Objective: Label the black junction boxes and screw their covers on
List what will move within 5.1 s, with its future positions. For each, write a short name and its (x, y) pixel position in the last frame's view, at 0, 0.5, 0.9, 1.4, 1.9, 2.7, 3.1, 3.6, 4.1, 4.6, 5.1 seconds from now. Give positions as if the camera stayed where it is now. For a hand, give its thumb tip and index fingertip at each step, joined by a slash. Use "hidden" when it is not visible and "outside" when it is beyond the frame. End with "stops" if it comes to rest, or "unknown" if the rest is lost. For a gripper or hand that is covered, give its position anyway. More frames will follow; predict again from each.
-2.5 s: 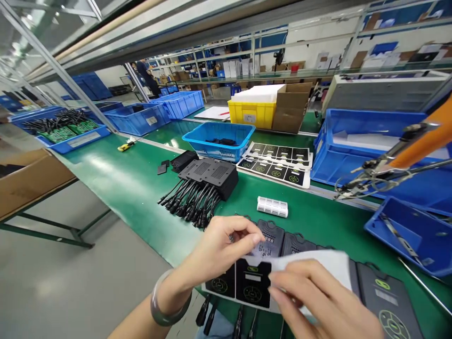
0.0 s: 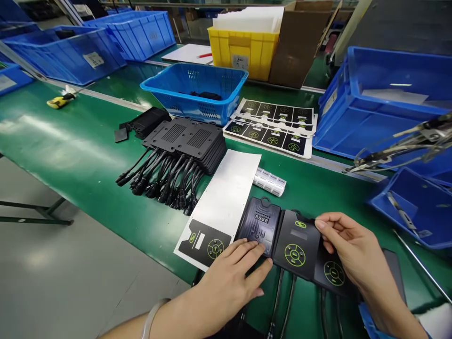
white label backing sheet: (220, 205) (220, 205) (220, 205) (220, 205) (220, 205) (220, 205) (226, 208) (250, 239) (335, 241) outside hidden
black and green panel label: (205, 244) (205, 244) (205, 244) (205, 244) (205, 244) (205, 244) (212, 249) (226, 289) (385, 297) (332, 270) (305, 256)
left hand: (264, 288)/(273, 262) (266, 287)/(273, 261) (268, 290)/(277, 261) (270, 293)/(277, 261) (269, 287)/(276, 259) (261, 286)/(272, 259) (212, 233)/(200, 195) (216, 231)/(214, 190) (309, 264)/(275, 180) (406, 35)/outside (228, 220)/(242, 212)
right hand: (314, 221)/(316, 223) (314, 220)/(315, 223) (313, 220)/(315, 223) (309, 222)/(312, 222) (309, 222)/(311, 223) (319, 223)/(321, 212) (285, 252)/(284, 240) (242, 301)/(215, 300) outside/(278, 302) unknown

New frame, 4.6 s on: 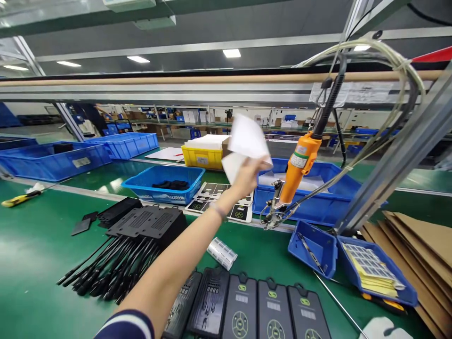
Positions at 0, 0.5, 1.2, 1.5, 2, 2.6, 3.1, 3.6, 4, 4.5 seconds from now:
black and green panel label: (234, 307) (230, 310) (207, 301) stops
left hand: (248, 174)/(267, 162) (175, 294)/(188, 283) (172, 336)/(183, 322) outside/(184, 328) outside/(187, 328) outside/(188, 327) outside/(188, 327) outside/(186, 333) (213, 229)/(214, 227) (224, 212)/(223, 208)

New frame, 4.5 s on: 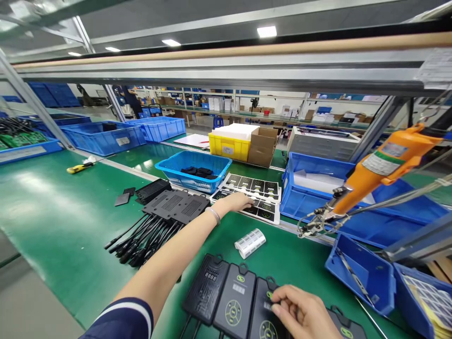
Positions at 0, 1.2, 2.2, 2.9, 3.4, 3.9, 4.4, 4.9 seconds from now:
black and green panel label: hidden (258, 262) (290, 268) (352, 253) (297, 266) (214, 283) (209, 289) (211, 291)
sheet of black and green labels: (253, 207) (268, 234) (238, 243) (241, 224) (242, 196) (246, 194) stops
left hand: (251, 207)/(249, 203) (270, 246)/(263, 238) (261, 231)/(272, 240) (247, 191)/(245, 193) (217, 205)/(220, 191) (173, 327)/(181, 309) (174, 324)/(180, 307) (174, 320)/(181, 306)

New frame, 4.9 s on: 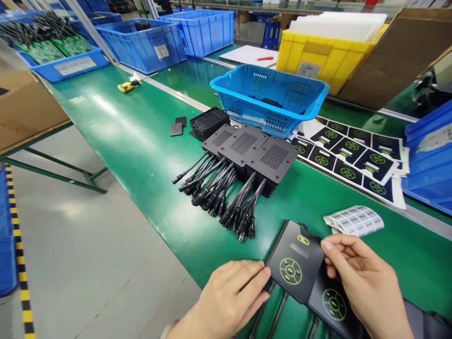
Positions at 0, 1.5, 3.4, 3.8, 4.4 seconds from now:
left hand: (268, 291)/(271, 275) (266, 281)/(270, 271) unknown
right hand: (323, 242)/(323, 243) (314, 246)/(317, 244) outside unknown

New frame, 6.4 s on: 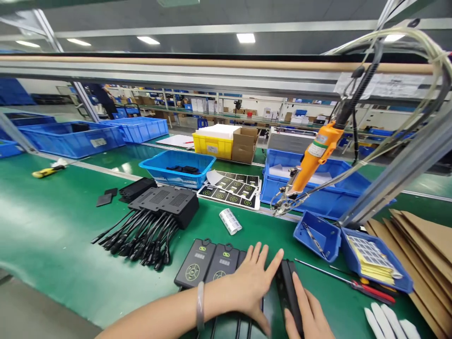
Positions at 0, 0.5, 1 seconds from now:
black junction box with cables: (196, 263) (196, 263) (211, 286)
black junction box with cables: (222, 265) (223, 274) (227, 292)
black junction box with cables: (244, 260) (256, 286) (244, 286)
black junction box with cables: (276, 289) (269, 282) (258, 286)
black junction box with cables: hidden (272, 280) (260, 283)
left hand: outside/(283, 250) (235, 320)/(254, 239) (202, 311)/(231, 236)

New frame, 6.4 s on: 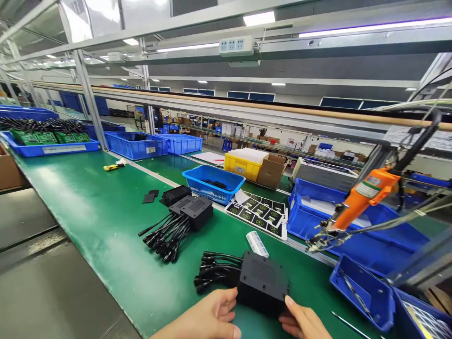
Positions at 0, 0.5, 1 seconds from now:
black junction box with cables: (263, 281) (302, 298) (302, 298)
left hand: outside/(249, 291) (251, 256)/(269, 252) (269, 230)/(274, 215)
right hand: (291, 292)/(278, 304) (368, 281)/(358, 265) (356, 201)/(342, 194)

